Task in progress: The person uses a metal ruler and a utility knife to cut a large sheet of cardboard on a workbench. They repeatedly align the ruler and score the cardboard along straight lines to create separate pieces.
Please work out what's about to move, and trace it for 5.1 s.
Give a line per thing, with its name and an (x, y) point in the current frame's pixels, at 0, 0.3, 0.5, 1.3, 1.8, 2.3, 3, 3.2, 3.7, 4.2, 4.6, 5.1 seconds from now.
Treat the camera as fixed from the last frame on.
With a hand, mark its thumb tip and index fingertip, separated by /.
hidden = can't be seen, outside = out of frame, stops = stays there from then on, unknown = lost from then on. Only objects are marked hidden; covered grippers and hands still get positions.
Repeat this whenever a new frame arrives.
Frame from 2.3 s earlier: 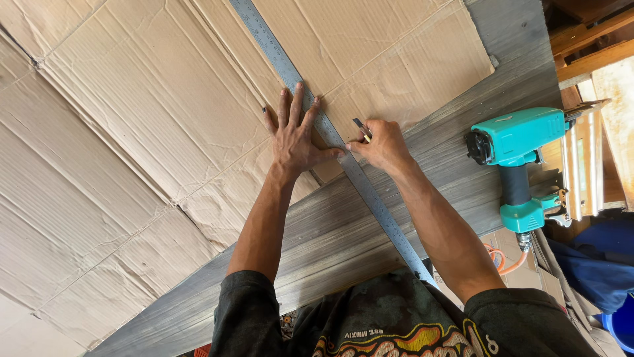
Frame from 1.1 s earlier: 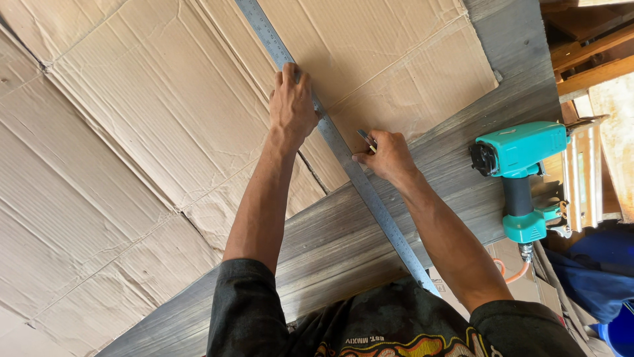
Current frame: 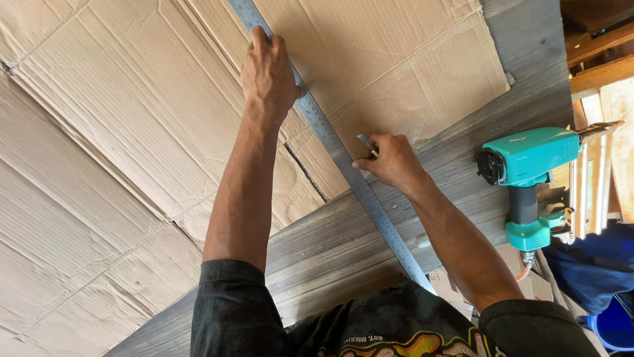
long metal ruler: (321, 125) (316, 118) (308, 105) (256, 29) (245, 15) (233, 6) outside outside (234, 2) (242, 8) (240, 3) (237, 1)
yellow and black utility knife: (374, 152) (373, 130) (348, 93) outside outside outside outside outside outside outside outside outside
left hand: (303, 96)/(275, 46) (308, 95)/(265, 24) (278, 53)/(264, 33) outside outside outside outside outside outside outside outside outside
right hand: (353, 167)/(372, 161) (367, 134)/(368, 133) (345, 90)/(338, 68) outside outside outside outside outside outside outside outside outside

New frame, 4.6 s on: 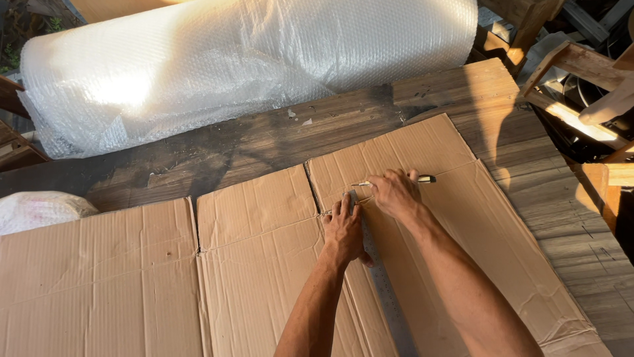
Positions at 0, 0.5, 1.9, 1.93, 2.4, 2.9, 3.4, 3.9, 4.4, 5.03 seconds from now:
large flattened cardboard sheet: (236, 295) (236, 295) (236, 295) (236, 295) outside outside outside outside outside outside
long metal ruler: (378, 274) (377, 272) (372, 333) (370, 339) outside outside outside outside outside outside
yellow and black utility knife: (396, 180) (393, 172) (389, 329) (389, 337) outside outside outside outside outside outside
left hand: (373, 269)/(357, 206) (373, 270)/(356, 206) outside/(330, 331) outside/(325, 351) outside outside outside outside outside outside
right hand: (375, 187)/(373, 188) (371, 184)/(373, 187) (346, 328)/(367, 310) (347, 336)/(368, 320) outside outside outside outside outside outside

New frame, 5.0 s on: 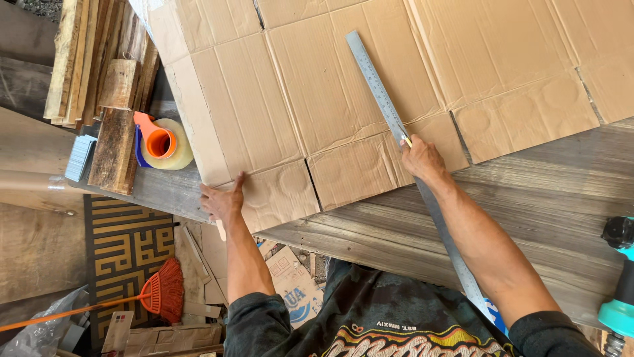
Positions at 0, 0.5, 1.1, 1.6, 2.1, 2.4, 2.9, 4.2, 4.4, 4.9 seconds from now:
large flattened cardboard sheet: (396, 60) (418, 68) (432, 70) (448, 69) (497, 79) (501, 90) (503, 91) (464, 114) (488, 136) (488, 154)
long metal ruler: (416, 169) (419, 175) (429, 178) (422, 179) (437, 204) (450, 215) (458, 227) (438, 246) (440, 253) (429, 282)
yellow and black utility knife: (409, 143) (410, 148) (423, 156) (417, 158) (425, 185) (437, 197) (450, 210) (444, 233) (443, 238) (439, 263)
left hand: (245, 173)/(204, 186) (286, 188)/(242, 206) (294, 193)/(255, 204) (311, 197)/(293, 207) (357, 204)/(349, 205) (373, 219)/(364, 219) (326, 180)/(321, 180) (308, 137)/(279, 118) (333, 169)/(302, 150) (322, 162)/(313, 172)
right hand: (403, 143)/(408, 152) (406, 147)/(409, 155) (417, 155)/(421, 165) (413, 158)/(418, 168) (421, 185)/(424, 192) (434, 198)/(437, 204) (447, 210)/(449, 216) (441, 230)/(437, 241) (440, 235)/(436, 244) (432, 257)/(431, 259)

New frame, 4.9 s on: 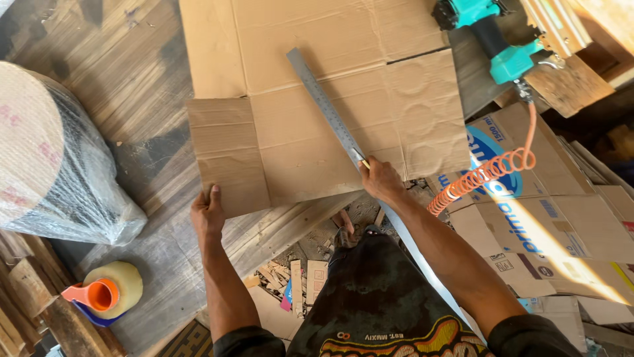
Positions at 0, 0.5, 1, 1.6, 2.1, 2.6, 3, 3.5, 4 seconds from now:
large flattened cardboard sheet: (317, 60) (272, 78) (295, 105) (304, 115) (305, 115) (304, 103) (295, 108) (280, 92) (282, 96)
long metal ruler: (374, 184) (355, 197) (348, 203) (329, 218) (339, 204) (346, 202) (334, 200) (326, 193) (312, 194)
yellow and black utility knife: (367, 165) (345, 182) (337, 189) (321, 205) (334, 191) (343, 185) (332, 186) (323, 180) (310, 179)
left hand: (216, 187)/(219, 200) (216, 249)/(229, 258) (266, 218)/(276, 227) (309, 214)/(294, 203) (311, 206)/(294, 197) (291, 205)/(261, 208) (257, 208)/(254, 209) (253, 202)/(250, 205) (262, 190)/(233, 198)
right hand: (356, 166)/(362, 168) (337, 185)/(343, 188) (335, 192)/(341, 195) (312, 212)/(325, 211) (322, 199)/(335, 198) (328, 191)/(343, 190) (320, 191)/(332, 191) (310, 188)/(325, 187) (297, 189)/(313, 185)

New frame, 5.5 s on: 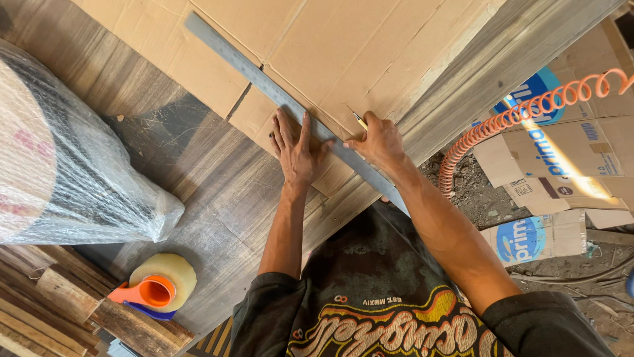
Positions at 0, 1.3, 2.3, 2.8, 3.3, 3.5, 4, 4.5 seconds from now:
long metal ruler: (302, 116) (292, 115) (289, 111) stops
left hand: (336, 144)/(307, 112) (346, 160)/(306, 115) stops

